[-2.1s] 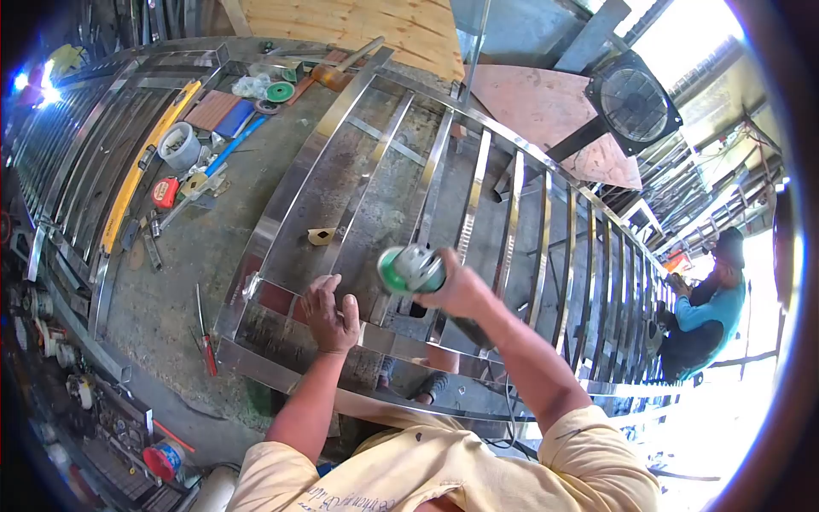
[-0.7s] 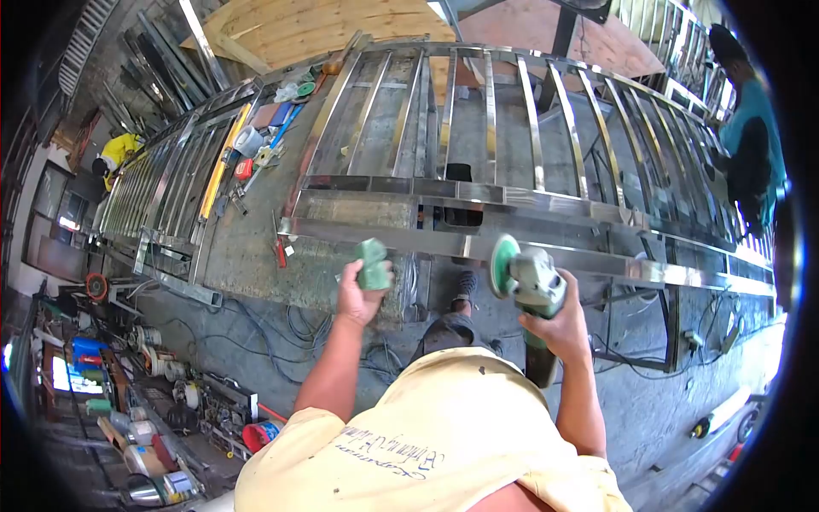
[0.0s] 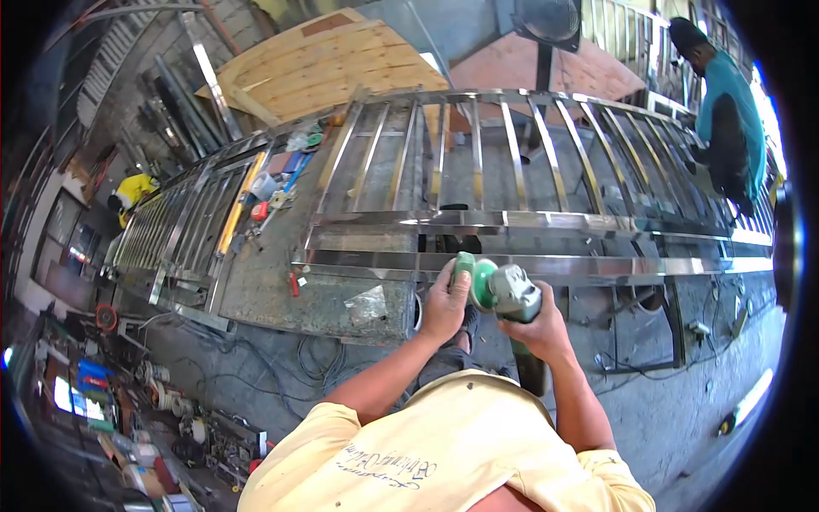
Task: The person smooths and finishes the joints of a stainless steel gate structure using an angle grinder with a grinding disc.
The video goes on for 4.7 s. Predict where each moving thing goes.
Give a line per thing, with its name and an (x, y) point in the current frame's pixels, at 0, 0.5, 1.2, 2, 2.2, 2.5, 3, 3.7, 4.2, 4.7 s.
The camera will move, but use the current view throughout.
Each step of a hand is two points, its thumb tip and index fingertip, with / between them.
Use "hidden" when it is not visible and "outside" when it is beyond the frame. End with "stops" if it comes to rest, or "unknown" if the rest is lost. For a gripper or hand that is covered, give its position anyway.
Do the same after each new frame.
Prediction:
green and black angle grinder: (517, 305) (545, 309) (404, 281) (357, 202) (356, 199) (364, 175) (363, 186) (363, 171) (364, 179) (364, 178)
green polishing compound block: (463, 271) (391, 309) (303, 295) (301, 302) stops
left hand: (466, 275)/(461, 260) (400, 313)/(380, 299) (308, 299)/(294, 284) (353, 187)/(382, 204) (354, 185)/(380, 200) (356, 164)/(382, 175) (364, 181)/(388, 190) (356, 164)/(380, 171) (362, 171)/(384, 179) (359, 172)/(382, 181)
right hand: (500, 325)/(533, 285) (544, 304)/(553, 272) (391, 271)/(424, 250) (347, 207)/(363, 184) (346, 204)/(359, 182) (354, 181)/(368, 160) (348, 192)/(361, 170) (354, 179)/(367, 155) (354, 184)/(364, 162) (353, 186)/(366, 161)

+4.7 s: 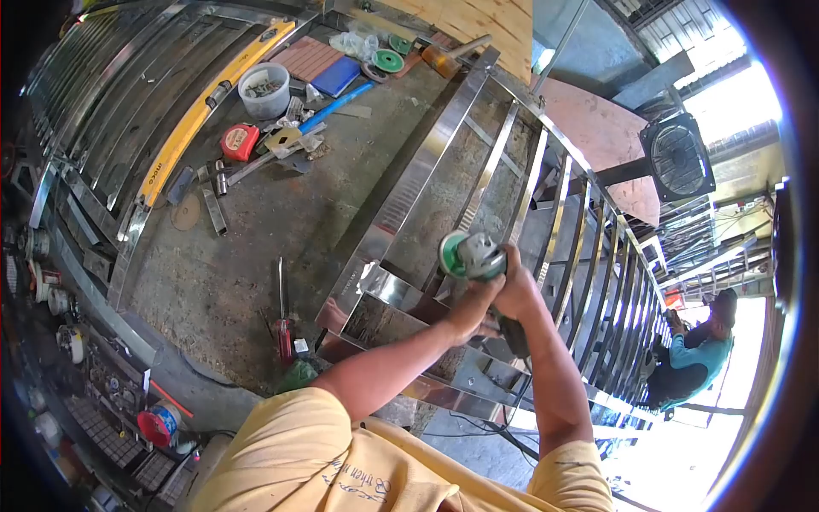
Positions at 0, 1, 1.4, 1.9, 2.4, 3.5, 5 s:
green and black angle grinder: (489, 273) (523, 172) (527, 162) (507, 206) (474, 310) (496, 387) (441, 444)
left hand: (498, 273)/(502, 285) (430, 198)/(406, 159) (431, 197)/(406, 158) (431, 192)/(410, 156) (412, 225)/(388, 187) (380, 340)/(357, 290) (429, 496)/(452, 470)
right hand: (473, 282)/(504, 243) (509, 160)/(538, 149) (517, 146)/(543, 138) (493, 205)/(522, 182) (459, 319)/(491, 280) (485, 386)/(525, 359) (448, 482)/(451, 420)

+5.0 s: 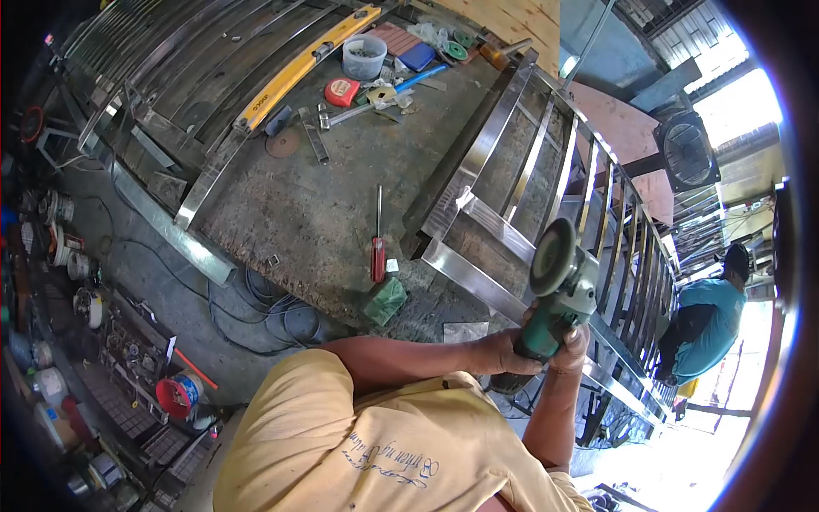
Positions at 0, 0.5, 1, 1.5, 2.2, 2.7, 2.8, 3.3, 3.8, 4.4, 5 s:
green and black angle grinder: (548, 311) (520, 245) (513, 216) (514, 212) (535, 267) (532, 312) (537, 337) (658, 399) (635, 428) (645, 377) (640, 382)
black power cord: (555, 462) (555, 462) (555, 462) (555, 462) (555, 462) (555, 462) (555, 462) (506, 418) (480, 446) (504, 471) (572, 454)
left hand: (541, 372)/(549, 354) (533, 241)/(543, 254) (517, 205)/(542, 217) (518, 195)/(548, 207) (539, 261)/(552, 282) (522, 354)/(525, 345) (529, 372)/(532, 356) (658, 425)/(676, 361) (634, 448)/(648, 407) (643, 405)/(636, 388) (643, 410)/(636, 394)
right hand: (567, 331)/(552, 290) (512, 245)/(536, 209) (520, 218)/(519, 178) (525, 212)/(521, 171) (529, 262)/(553, 233) (560, 355)/(594, 320) (564, 387)/(596, 350) (486, 441)/(487, 436) (478, 485)/(479, 482) (503, 489)/(502, 488) (575, 473)/(580, 468)

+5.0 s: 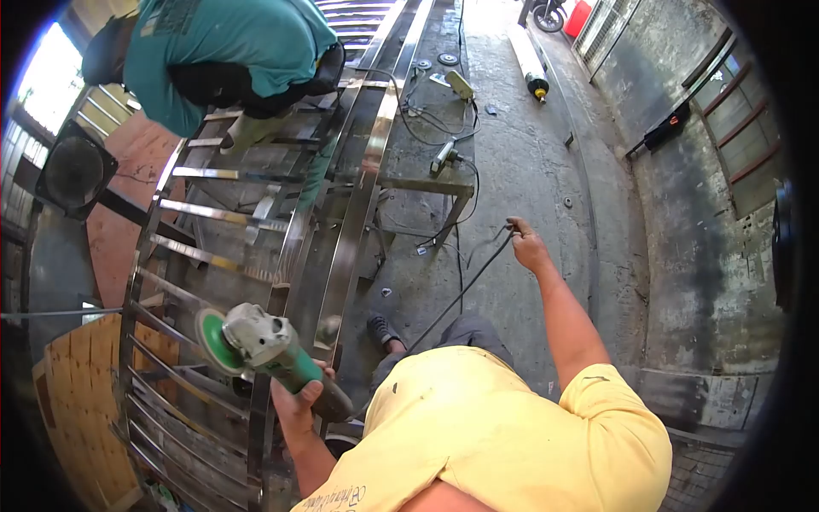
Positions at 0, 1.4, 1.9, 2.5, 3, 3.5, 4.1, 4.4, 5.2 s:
green and black angle grinder: (282, 361) (441, 105) (439, 111) (439, 111) hidden hidden hidden hidden hidden
black power cord: (476, 279) (494, 164) (480, 150) (473, 165) (527, 254) (509, 253) (501, 264) (474, 281) (473, 259)
left hand: (319, 386)/(305, 358) (452, 108)/(431, 107) (498, 115)/(484, 120) (556, 255)/(554, 257) (576, 259)/(574, 268) (558, 272)/(552, 283) (527, 318)/(529, 324) (496, 317)/(493, 323) (501, 289)/(501, 294)
right hand: (516, 237)/(508, 222) (511, 164)/(510, 166) (514, 142)/(508, 149) (499, 173)/(490, 174) (469, 203)/(460, 205) (470, 199)/(459, 197) stops

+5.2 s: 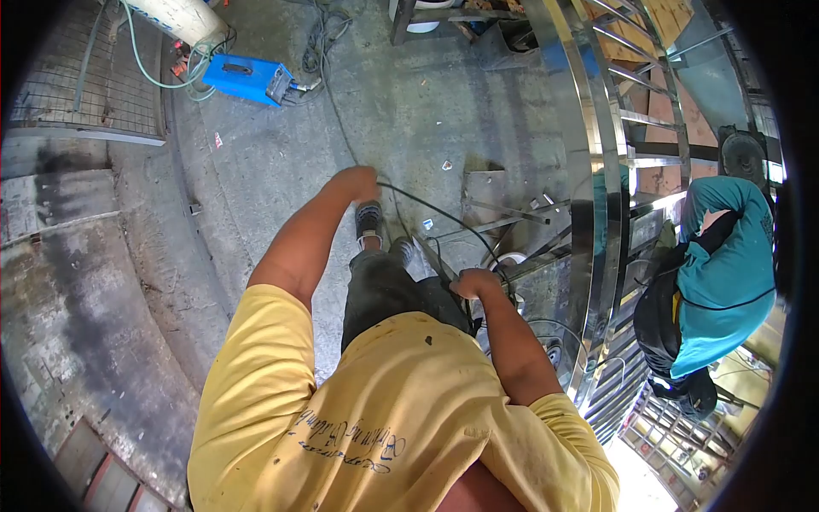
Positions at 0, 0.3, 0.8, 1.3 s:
black power cord: (438, 210) (445, 215) (391, 212) (390, 278)
left hand: (372, 194)/(365, 190) (385, 203)/(377, 198) (298, 160)/(286, 163) (320, 311)/(315, 310)

